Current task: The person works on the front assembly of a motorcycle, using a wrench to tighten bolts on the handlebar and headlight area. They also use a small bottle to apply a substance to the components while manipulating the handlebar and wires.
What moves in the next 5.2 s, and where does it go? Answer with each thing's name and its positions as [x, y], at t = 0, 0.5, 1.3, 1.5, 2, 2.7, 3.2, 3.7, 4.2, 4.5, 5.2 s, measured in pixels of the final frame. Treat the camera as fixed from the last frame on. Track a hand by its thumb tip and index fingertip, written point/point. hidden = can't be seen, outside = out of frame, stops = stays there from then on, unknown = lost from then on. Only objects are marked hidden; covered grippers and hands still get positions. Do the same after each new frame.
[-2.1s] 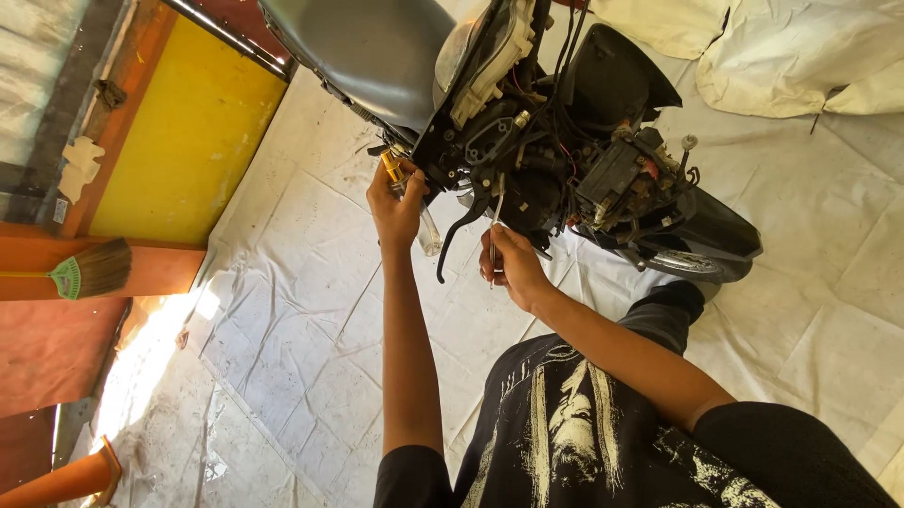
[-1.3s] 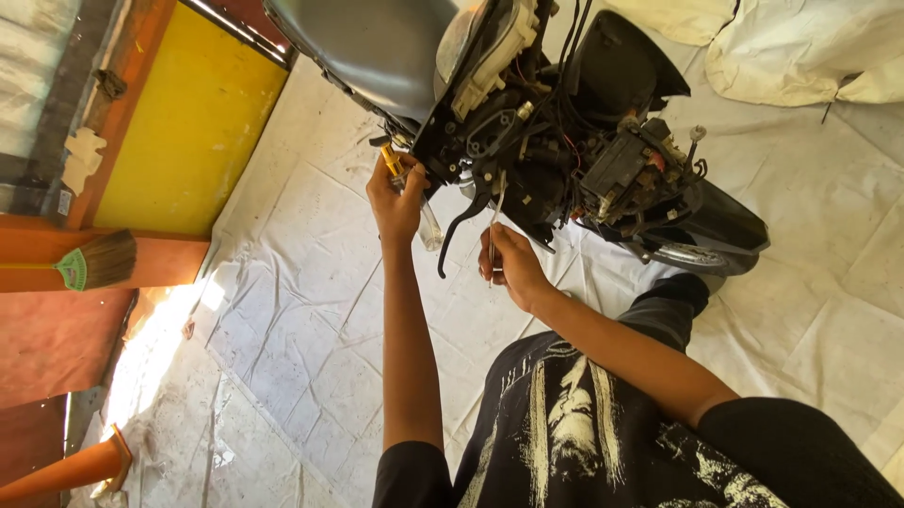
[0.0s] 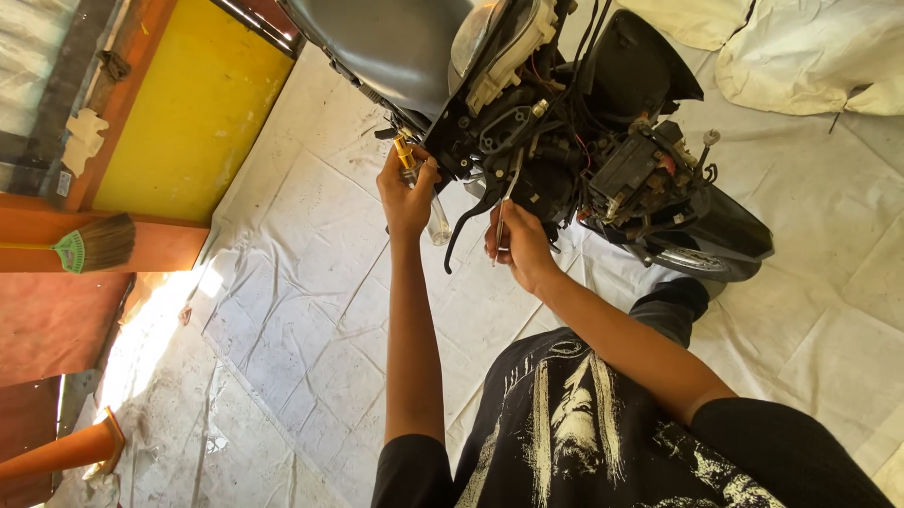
small clear spray bottle with gold nozzle: [408, 164] [410, 160] [411, 162] [411, 161] [415, 154] [418, 148] [423, 154] [425, 150] [423, 143] stops
slim gray brush-like tool: [506, 200] [507, 206] [507, 214] [510, 203] [507, 218] [492, 207] [528, 205] [513, 169] [518, 165] [526, 174] [528, 202]
left hand: [434, 159]/[430, 156] [436, 159]/[431, 156] [437, 158]/[432, 155] [437, 157]/[433, 154] [440, 154]/[435, 151] [442, 152]/[437, 150] [447, 153]/[442, 150] [448, 150]/[441, 146] [446, 145]/[437, 144] [440, 145]/[433, 143] [439, 143]/[431, 144]
right hand: [507, 202]/[493, 222] [507, 208]/[495, 228] [507, 212]/[495, 232] [511, 204]/[498, 224] [507, 218]/[496, 237] [496, 222]/[487, 243] [537, 211]/[539, 208] [530, 177]/[525, 180] [536, 170]/[532, 176] [540, 180]/[544, 176] [537, 210]/[533, 201]

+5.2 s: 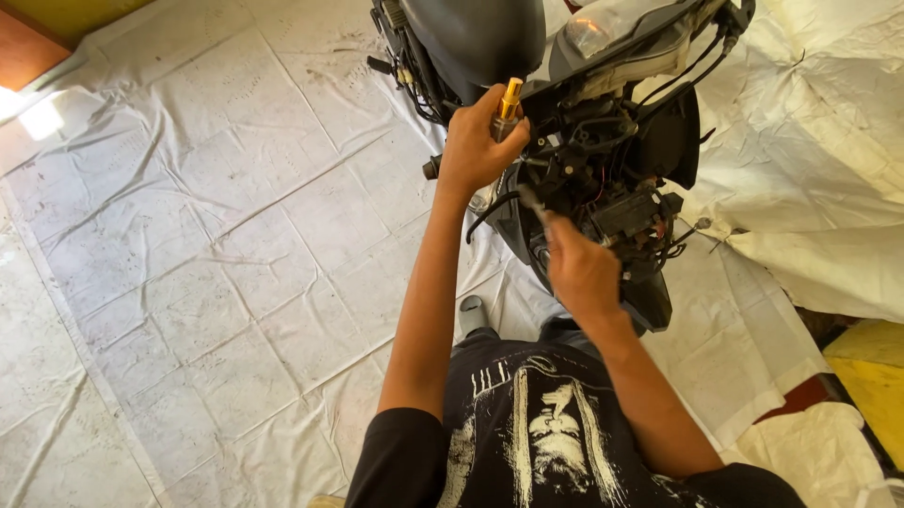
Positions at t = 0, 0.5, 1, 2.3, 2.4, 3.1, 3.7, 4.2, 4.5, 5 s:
slim gray brush-like tool: [545, 219] [524, 222] [515, 242] [510, 220] [495, 226] [496, 224] [485, 237] [481, 243] [528, 214] [535, 212]
right hand: [551, 230]/[549, 220] [530, 234]/[526, 220] [513, 245]/[503, 226] [506, 227]/[499, 219] [501, 227]/[492, 226] [500, 227]/[491, 223] [493, 238]/[479, 235] [490, 245]/[476, 239] [526, 220]/[518, 212] [530, 222]/[523, 221]

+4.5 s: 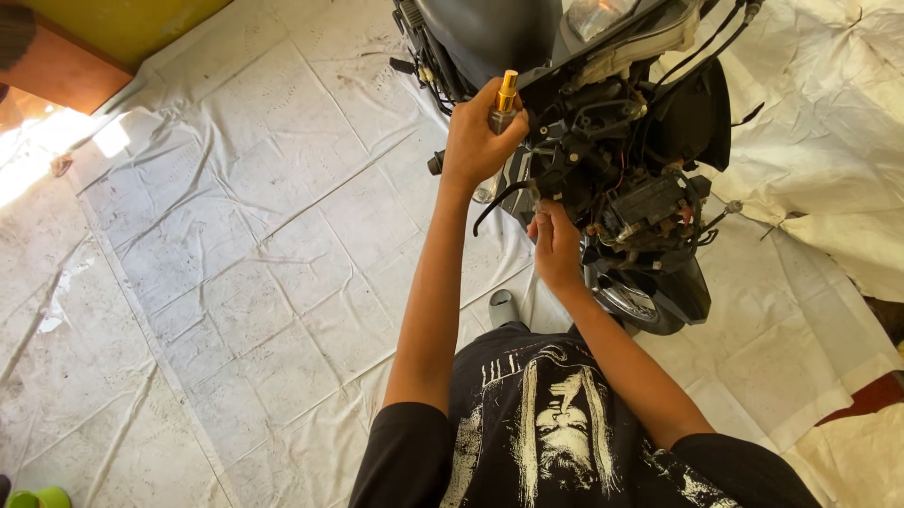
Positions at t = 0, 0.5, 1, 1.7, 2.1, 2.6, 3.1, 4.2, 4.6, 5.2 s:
slim gray brush-like tool: [541, 207] [548, 205] [510, 223] [517, 223] [543, 208] [525, 217] [583, 183] [556, 199] [563, 207] [546, 219]
right hand: [540, 213]/[531, 205] [543, 215]/[536, 214] [518, 234]/[509, 228] [527, 231]/[518, 221] [546, 218]/[543, 214] [535, 220]/[535, 219] [586, 201]/[584, 202] [562, 206]/[562, 210] [570, 217]/[563, 217] [555, 228]/[550, 225]

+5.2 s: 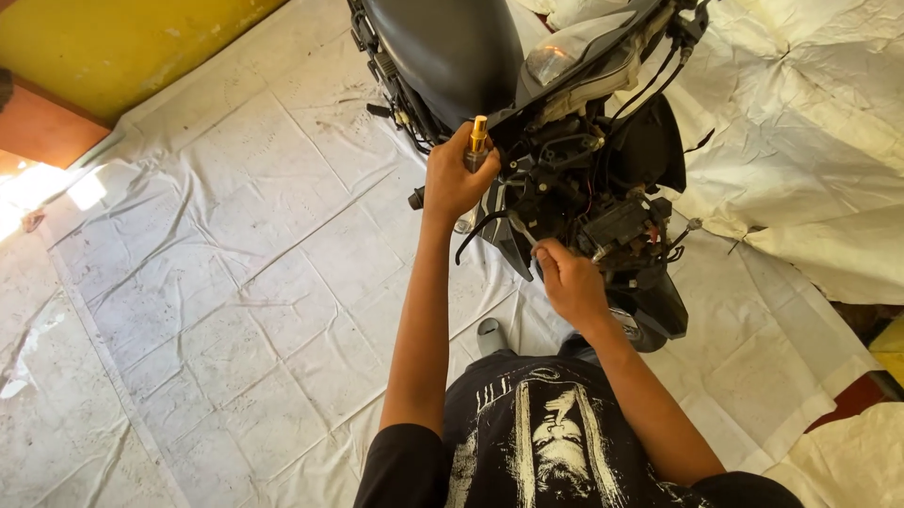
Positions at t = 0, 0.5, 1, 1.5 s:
slim gray brush-like tool: [534, 244] [558, 223] [535, 227] [547, 193]
right hand: [543, 252]/[538, 250] [557, 237]/[549, 238] [547, 236]/[545, 236] [562, 205]/[556, 198]

